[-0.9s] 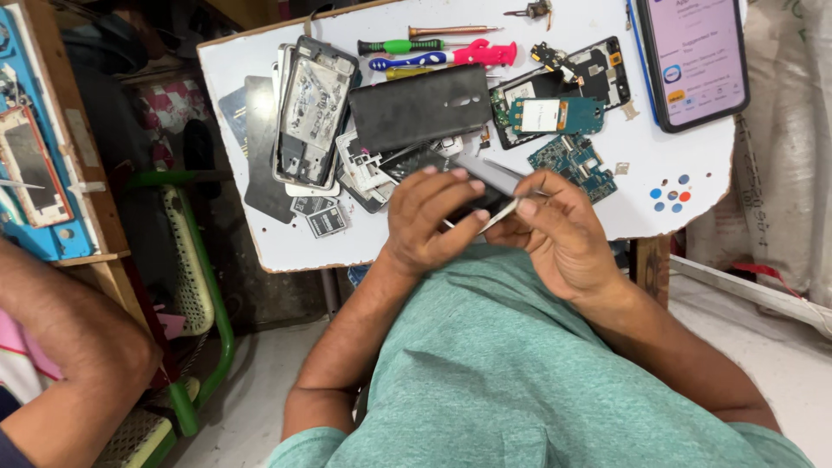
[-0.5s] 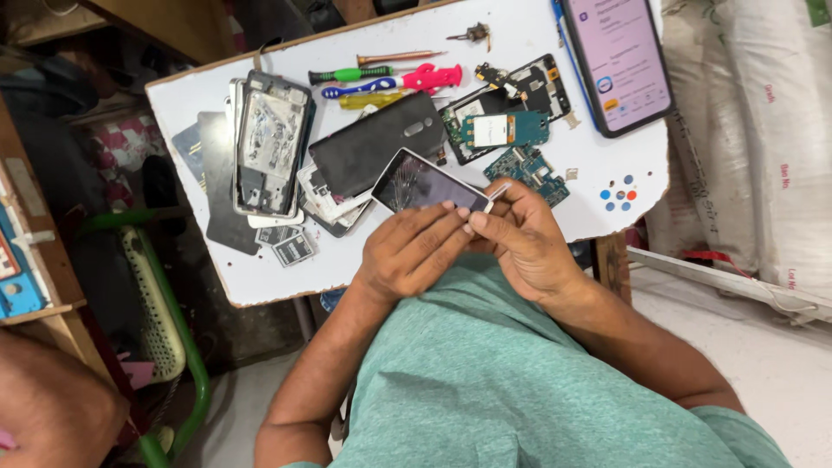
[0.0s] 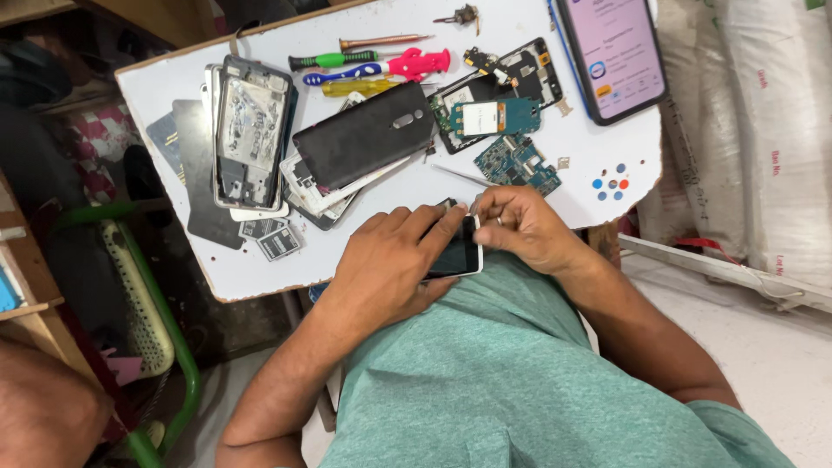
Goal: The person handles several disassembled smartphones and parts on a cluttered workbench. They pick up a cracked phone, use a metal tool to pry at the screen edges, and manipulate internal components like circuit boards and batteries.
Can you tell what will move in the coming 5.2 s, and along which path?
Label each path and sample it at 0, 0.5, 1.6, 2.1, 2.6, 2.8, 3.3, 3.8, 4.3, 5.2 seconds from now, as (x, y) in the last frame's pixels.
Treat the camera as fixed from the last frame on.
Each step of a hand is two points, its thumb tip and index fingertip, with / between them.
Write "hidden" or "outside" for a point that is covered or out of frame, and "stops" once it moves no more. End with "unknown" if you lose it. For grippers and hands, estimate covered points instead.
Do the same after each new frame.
cracked smartphone with white frame: (429, 244) (431, 248) (435, 256) (435, 260) (436, 262) (435, 263) (434, 257) (435, 261) (432, 258) (432, 254)
left hand: (455, 282)/(461, 201) (453, 287)/(461, 209) (457, 294)/(467, 217) (457, 294)/(468, 220) (458, 296)/(469, 221) (458, 298)/(471, 224) (459, 295)/(470, 219) (459, 296)/(471, 225) (455, 291)/(468, 220) (458, 284)/(469, 218)
right hand: (478, 234)/(473, 222) (474, 208)/(476, 213) (489, 231)/(481, 225) (498, 223)/(482, 228) (507, 229)/(490, 234) (507, 233)/(492, 235) (499, 234)/(488, 231) (501, 238)/(494, 237) (517, 244)/(512, 244) (503, 230)/(494, 227)

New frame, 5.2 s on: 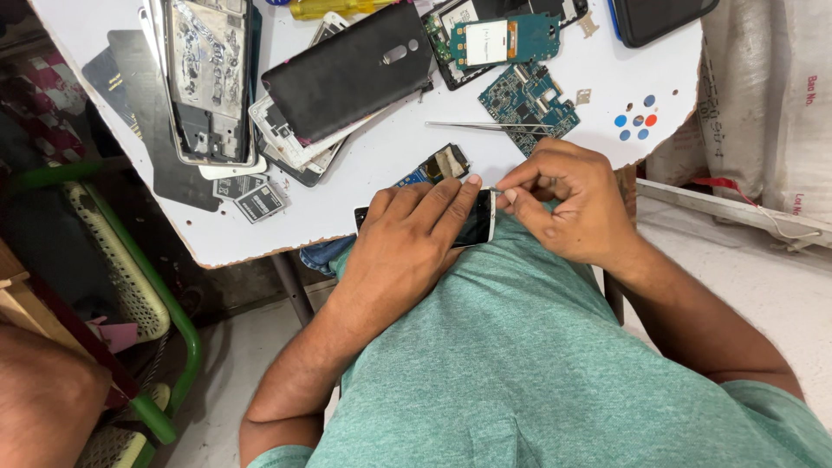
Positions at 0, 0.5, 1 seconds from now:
left hand: (462, 252)/(473, 179) (449, 230)/(479, 182) (451, 227)/(478, 177)

